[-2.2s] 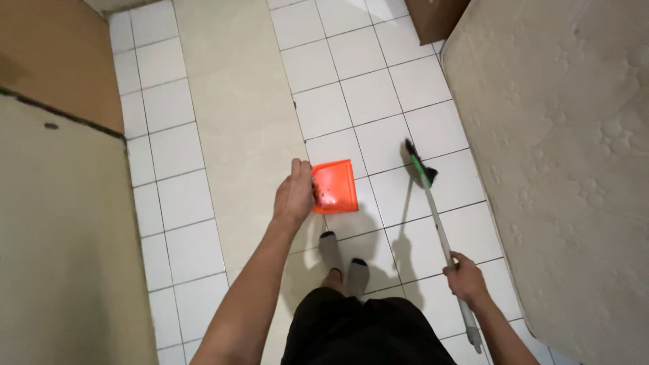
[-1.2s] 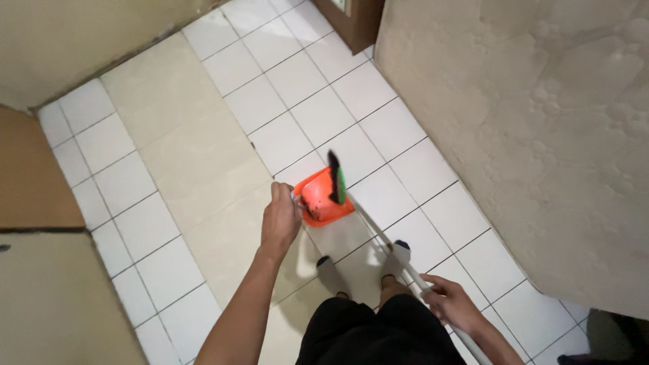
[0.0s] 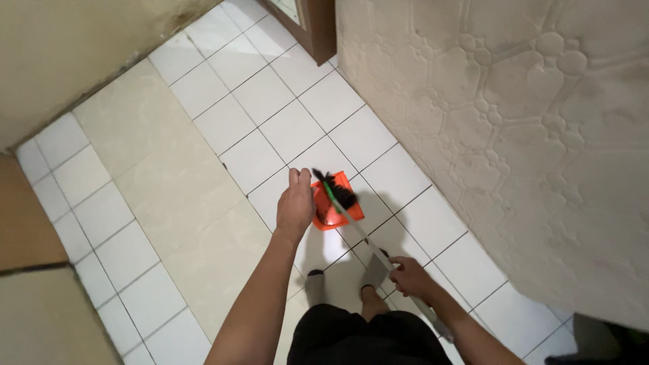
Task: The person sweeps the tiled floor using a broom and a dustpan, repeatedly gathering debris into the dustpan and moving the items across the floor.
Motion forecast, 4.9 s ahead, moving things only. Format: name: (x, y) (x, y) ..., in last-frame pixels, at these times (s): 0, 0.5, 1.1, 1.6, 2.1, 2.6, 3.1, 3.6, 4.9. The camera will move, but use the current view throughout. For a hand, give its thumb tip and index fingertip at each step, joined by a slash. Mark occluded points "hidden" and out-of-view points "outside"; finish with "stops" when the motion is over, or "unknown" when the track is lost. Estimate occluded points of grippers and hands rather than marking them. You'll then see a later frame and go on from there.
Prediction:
orange long-handled dustpan: (334, 205) (331, 220) (396, 291) (435, 355) outside outside outside outside outside
green broom with black bristles and gray handle: (367, 240) (382, 288) outside outside outside outside outside outside outside
left hand: (309, 191)/(307, 179) (307, 199)/(303, 192) (379, 277)/(377, 268) (426, 330)/(427, 324) (440, 340)/(442, 334) outside outside outside outside
right hand: (392, 276)/(392, 260) (388, 354)/(395, 335) outside outside outside outside outside outside outside

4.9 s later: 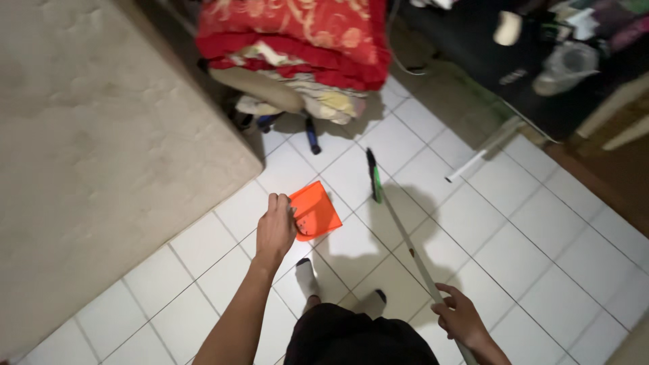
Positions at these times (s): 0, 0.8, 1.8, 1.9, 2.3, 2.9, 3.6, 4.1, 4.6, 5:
orange long-handled dustpan: (313, 211) (412, 227) (400, 216) (401, 215) (438, 235) (493, 262) (513, 272) (588, 284) (630, 281) (627, 276)
green broom with black bristles and gray handle: (413, 251) (472, 289) (395, 270) (405, 284) (468, 329) (493, 351) (496, 348) outside outside (543, 319)
left hand: (292, 209)/(286, 207) (396, 204)/(399, 195) (390, 195)/(393, 183) (395, 196)/(395, 184) (429, 216)/(432, 206) (484, 247)/(492, 233) (501, 245)/(505, 237) (576, 259)/(580, 249) (626, 254)/(635, 248) (636, 259)/(645, 250)
right hand: (435, 306)/(436, 286) (470, 322)/(478, 315) (395, 314)/(397, 315) (402, 328)/(401, 330) (450, 347)/(453, 358) outside outside outside outside (529, 337)/(526, 345)

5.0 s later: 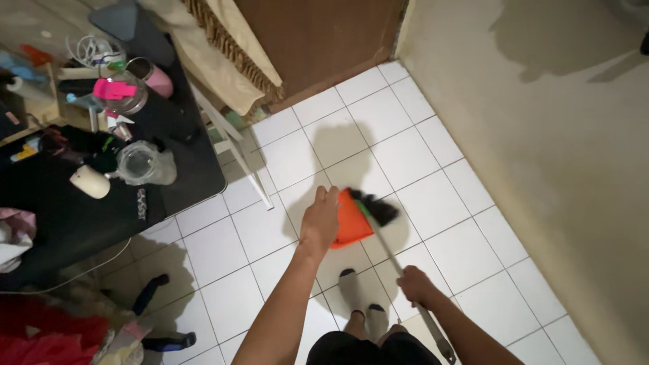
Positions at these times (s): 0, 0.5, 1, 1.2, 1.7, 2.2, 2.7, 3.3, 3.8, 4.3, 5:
orange long-handled dustpan: (349, 220) (366, 228) (442, 266) (468, 284) (498, 292) (487, 281) (545, 293) (623, 320) (632, 321) (640, 332) outside
green broom with black bristles and gray handle: (388, 251) (423, 276) (533, 334) (553, 354) (485, 338) (475, 344) outside outside (541, 358) outside outside
left hand: (336, 207)/(331, 193) (348, 216)/(344, 204) (423, 253)/(426, 242) (450, 270)/(452, 257) (489, 275)/(495, 260) (486, 255)/(492, 242) (543, 276)/(550, 265) (627, 298)/(638, 290) (633, 305)/(648, 293) outside outside
right hand: (398, 278)/(406, 279) (443, 312)/(437, 310) outside outside outside outside outside outside outside outside outside

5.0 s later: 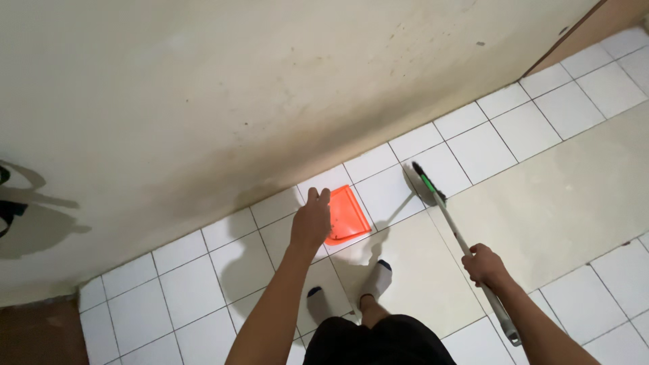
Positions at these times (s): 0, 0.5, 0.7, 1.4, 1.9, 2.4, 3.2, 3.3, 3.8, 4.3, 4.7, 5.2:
orange long-handled dustpan: (346, 215) (365, 203) (371, 200) (417, 174) (457, 138) (462, 128) (524, 116) (531, 114) (545, 107) (553, 107) (576, 97) (603, 68)
green broom with black bristles and gray handle: (456, 233) (410, 244) (390, 248) (494, 221) (525, 191) (474, 186) (590, 153) (599, 145) (562, 160) (546, 167) (618, 150) outside
left hand: (327, 207)/(326, 198) (352, 193)/(349, 182) (351, 191)/(353, 179) (398, 161)/(393, 157) (442, 131)/(438, 124) (453, 125)/(454, 116) (504, 110)/(500, 103) (513, 108)/(509, 102) (535, 98)/(532, 90) (531, 96)/(530, 88) (560, 84)/(554, 81) (592, 64)/(587, 54)
right hand: (465, 259)/(472, 251) (420, 261)/(421, 256) (408, 268)/(407, 265) (516, 256)/(513, 247) (533, 211)/(536, 211) (491, 203)/(489, 202) (620, 177)/(611, 173) (626, 172)/(619, 168) (577, 175)/(574, 175) (582, 179)/(567, 182) outside/(641, 174) outside

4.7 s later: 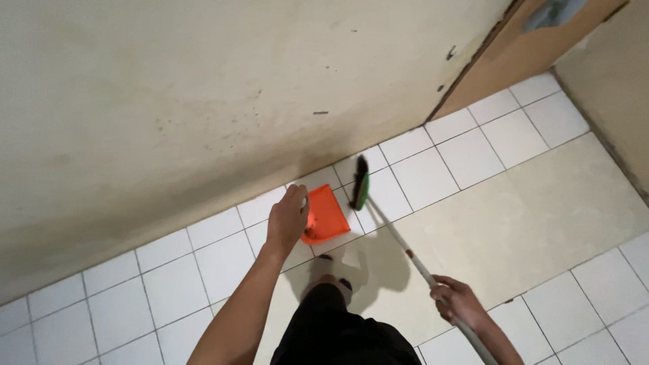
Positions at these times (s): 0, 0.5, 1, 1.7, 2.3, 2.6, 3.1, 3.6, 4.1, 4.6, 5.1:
orange long-handled dustpan: (324, 215) (370, 178) (385, 162) (394, 174) (444, 211) (457, 214) (465, 212) (452, 221) (437, 216) (458, 180) (466, 176)
green broom with black bristles and gray handle: (410, 253) (466, 219) (435, 212) (425, 247) (483, 318) (475, 332) (414, 282) (392, 277) (377, 320) (380, 291) (391, 230)
left hand: (307, 201)/(304, 196) (358, 174)/(357, 161) (383, 154)/(382, 144) (389, 157)/(388, 148) (438, 196)/(441, 190) (457, 198)/(461, 193) (469, 197)/(478, 193) (461, 195)/(468, 191) (447, 191)/(455, 185) (479, 162)/(487, 160) (480, 157)/(489, 157)
right hand: (434, 294)/(430, 280) (474, 246)/(475, 241) (439, 228)/(443, 229) (445, 280)/(440, 274) (473, 352)/(476, 350) (450, 360)/(454, 362) (400, 293)/(401, 297) (369, 300)/(371, 296) (347, 334)/(353, 337) (356, 286)/(358, 296) (374, 229)/(377, 237)

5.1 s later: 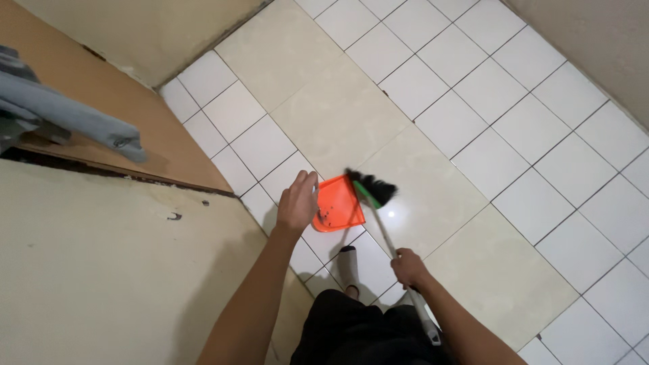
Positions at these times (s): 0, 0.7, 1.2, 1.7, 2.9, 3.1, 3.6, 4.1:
orange long-handled dustpan: (338, 203) (371, 204) (444, 223) (455, 224) (473, 155) (483, 149) (502, 146) (507, 136)
green broom with black bristles and gray handle: (388, 241) (440, 264) (525, 308) (457, 290) (513, 263) (504, 256) (466, 215) (517, 228)
left hand: (314, 193)/(314, 186) (351, 185)/(350, 180) (424, 206)/(429, 201) (434, 206)/(441, 195) (459, 131)/(465, 126) (468, 127)/(477, 122) (490, 120)/(494, 120) (476, 107)/(482, 103)
right hand: (395, 262)/(398, 252) (458, 305)/(456, 295) (518, 348)/(526, 339) (464, 327)/(462, 321) (497, 289)/(506, 290) (492, 277)/(501, 276) (469, 240)/(467, 239) (526, 266)/(517, 260)

